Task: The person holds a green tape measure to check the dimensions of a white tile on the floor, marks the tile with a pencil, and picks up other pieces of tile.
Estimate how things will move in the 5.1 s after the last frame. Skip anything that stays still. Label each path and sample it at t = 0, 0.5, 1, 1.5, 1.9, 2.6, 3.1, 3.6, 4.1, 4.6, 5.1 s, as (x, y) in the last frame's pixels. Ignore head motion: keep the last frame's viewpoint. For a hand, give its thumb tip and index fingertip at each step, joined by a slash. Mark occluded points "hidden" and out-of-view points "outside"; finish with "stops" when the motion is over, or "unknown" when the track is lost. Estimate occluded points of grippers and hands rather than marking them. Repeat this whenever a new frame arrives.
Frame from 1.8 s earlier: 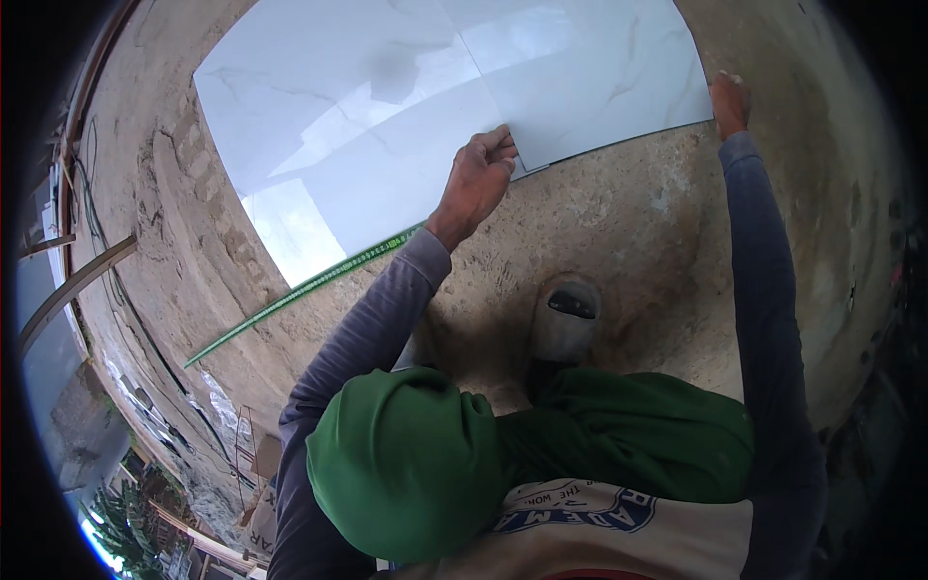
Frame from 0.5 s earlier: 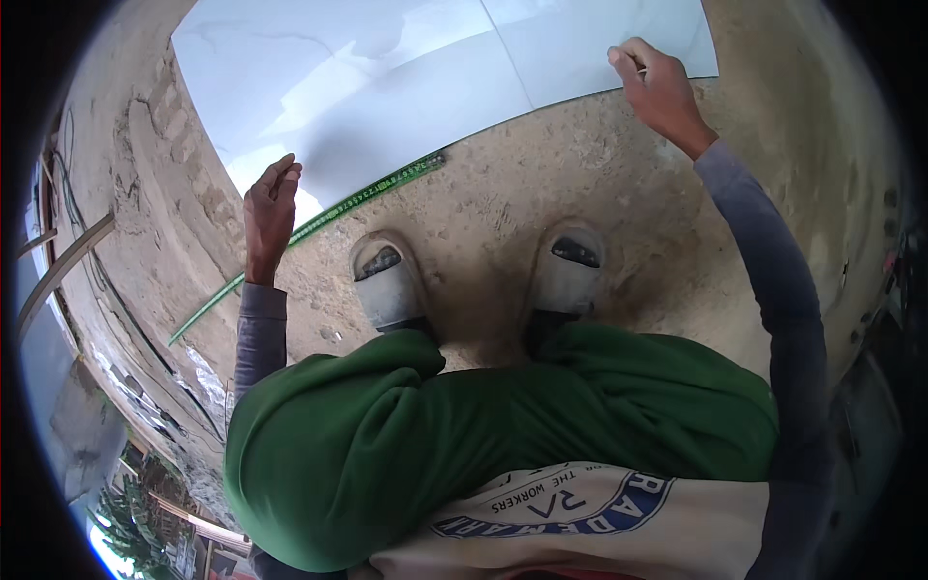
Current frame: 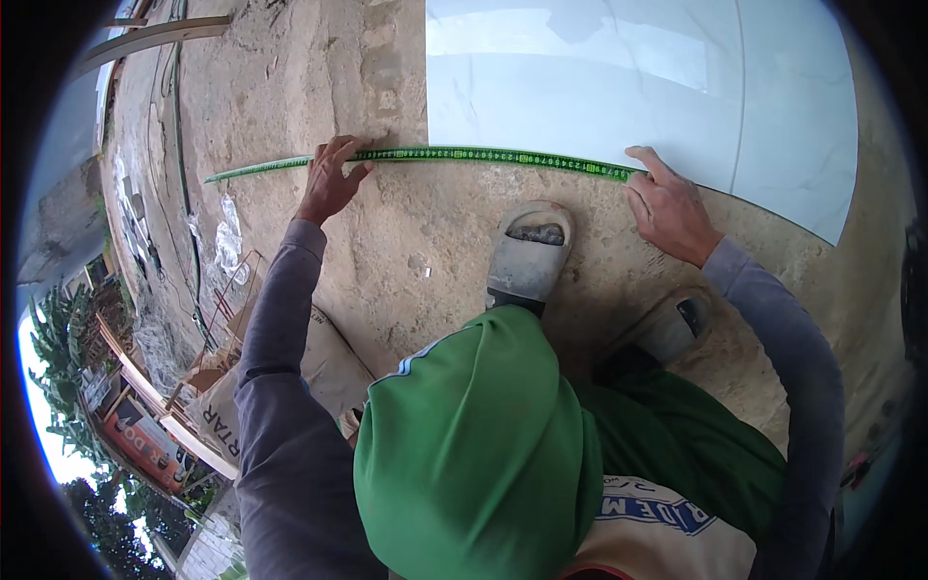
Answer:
green tape measure: (413, 154) (457, 137) (475, 141) (434, 141) (443, 143) (448, 144) (450, 144) (450, 143) (451, 142) (454, 137) (456, 146)
left hand: (370, 167)/(366, 142) (383, 141)/(379, 141) (446, 136)/(436, 135) (404, 137)/(402, 132) (417, 135)/(416, 136) (429, 139)/(428, 133) (430, 140)/(428, 135) (430, 139)/(427, 133) (431, 137)/(428, 132) (430, 135)/(430, 131) (415, 142)/(415, 138)
right hand: (633, 192)/(643, 192) (675, 180)/(684, 185) (680, 196)/(686, 194) (684, 190)/(686, 187) (686, 193)/(689, 190) (679, 197)/(683, 193) (680, 197)/(683, 194) (679, 197)/(680, 193) (681, 197)/(683, 194) (724, 187)/(728, 191) (738, 198)/(733, 198)

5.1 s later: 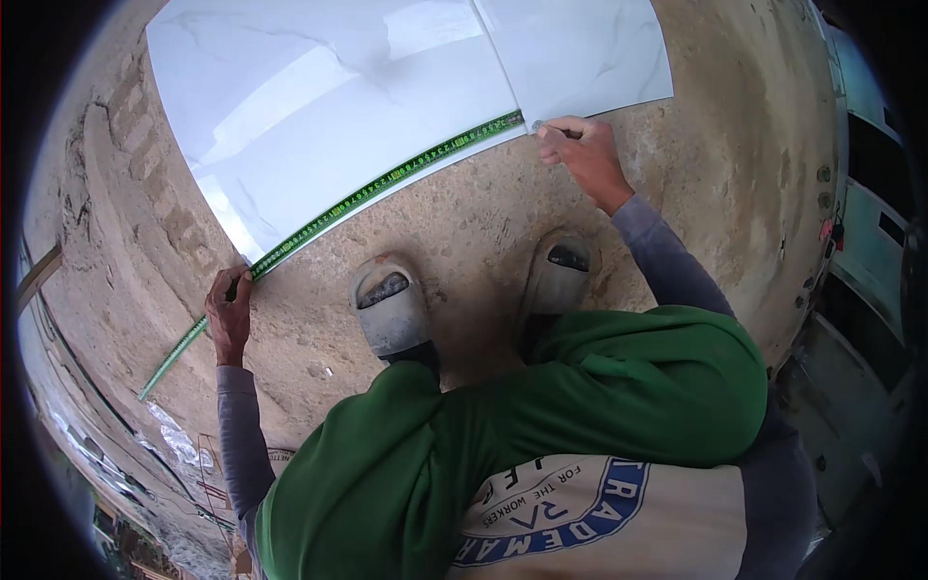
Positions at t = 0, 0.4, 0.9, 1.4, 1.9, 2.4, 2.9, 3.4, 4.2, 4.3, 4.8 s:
pencil: (566, 133) (562, 119) (553, 76) (551, 89) (548, 103) (555, 121) hidden hidden hidden hidden hidden
narrow white tile piece: (580, 55) (580, 55) (580, 55) (583, 39) outside stops
right hand: (542, 130)/(540, 131) (540, 117)/(539, 121) (553, 80)/(555, 77) (526, 82)/(513, 80) (532, 106)/(535, 104) (532, 117)/(531, 119) (535, 116)/(540, 115) (543, 109)/(548, 108) (547, 113)/(555, 112) (549, 113)/(555, 112) (545, 116)/(548, 117)

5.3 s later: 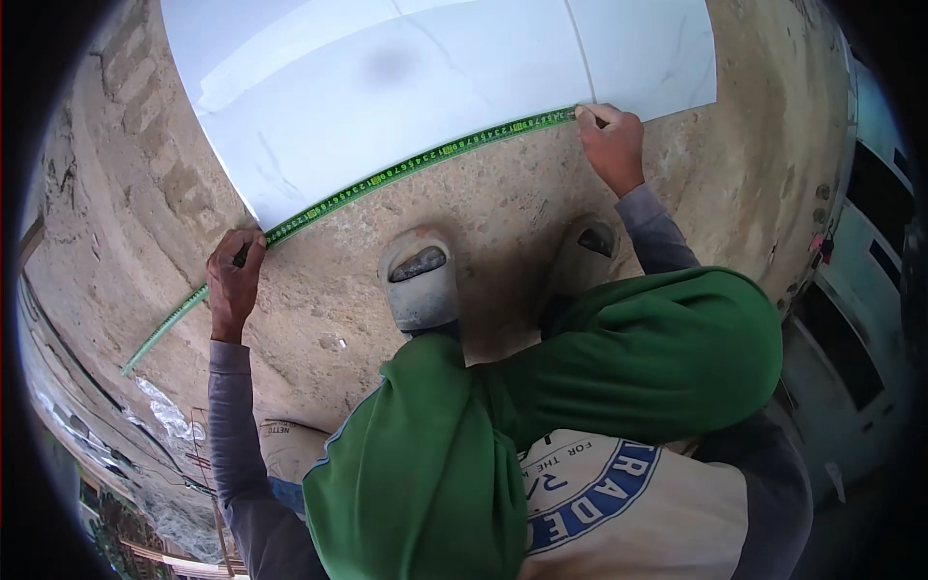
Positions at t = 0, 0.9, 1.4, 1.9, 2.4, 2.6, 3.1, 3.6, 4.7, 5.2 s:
green tape measure: (290, 225) (296, 222) (297, 218) (305, 213) (304, 213) (281, 224) (151, 81) hidden hidden hidden
pencil: (599, 120) (597, 122) hidden hidden hidden (602, 102) outside hidden hidden hidden
narrow white tile piece: (650, 51) (650, 51) (650, 51) (650, 51) (650, 51) (650, 51) (650, 51) outside hidden hidden
left hand: (260, 240)/(259, 238) (258, 237)/(257, 236) (266, 233)/(264, 227) (270, 230)/(265, 224) (268, 229)/(265, 224) (248, 239)/(247, 238) (101, 127)/(105, 130) unknown
right hand: (582, 111)/(582, 112) (583, 114)/(585, 115) (593, 110)/(595, 109) (600, 108)/(600, 107) (597, 113)/(597, 114) (585, 91)/(583, 96) outside outside unknown

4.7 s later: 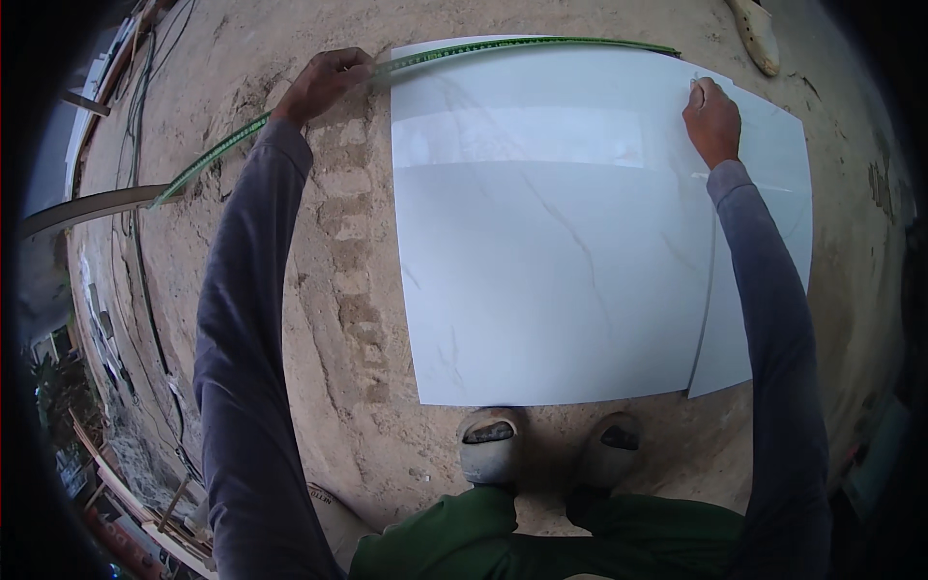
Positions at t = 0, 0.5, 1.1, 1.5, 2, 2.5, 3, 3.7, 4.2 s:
green tape measure: (406, 61) (400, 68) (414, 65) (410, 56) (451, 51) (458, 32) (419, 58) (415, 57) (411, 56)
narrow white tile piece: (768, 188) (771, 193) (758, 163) stops
left hand: (369, 69)/(370, 70) (363, 74)/(367, 78) (375, 71)/(379, 73) (379, 62)/(383, 67) (428, 54)/(427, 61) (441, 23)/(439, 29) (388, 60)/(390, 65) (388, 57)/(386, 60) (382, 50)/(379, 61)
right hand: (694, 85)/(697, 86) (674, 88)/(679, 84) (682, 47)/(685, 52) (673, 31)/(674, 36) (731, 63)/(728, 67) (758, 89)/(758, 95) (709, 94)/(705, 99) (680, 59)/(680, 63) (688, 55)/(691, 55)

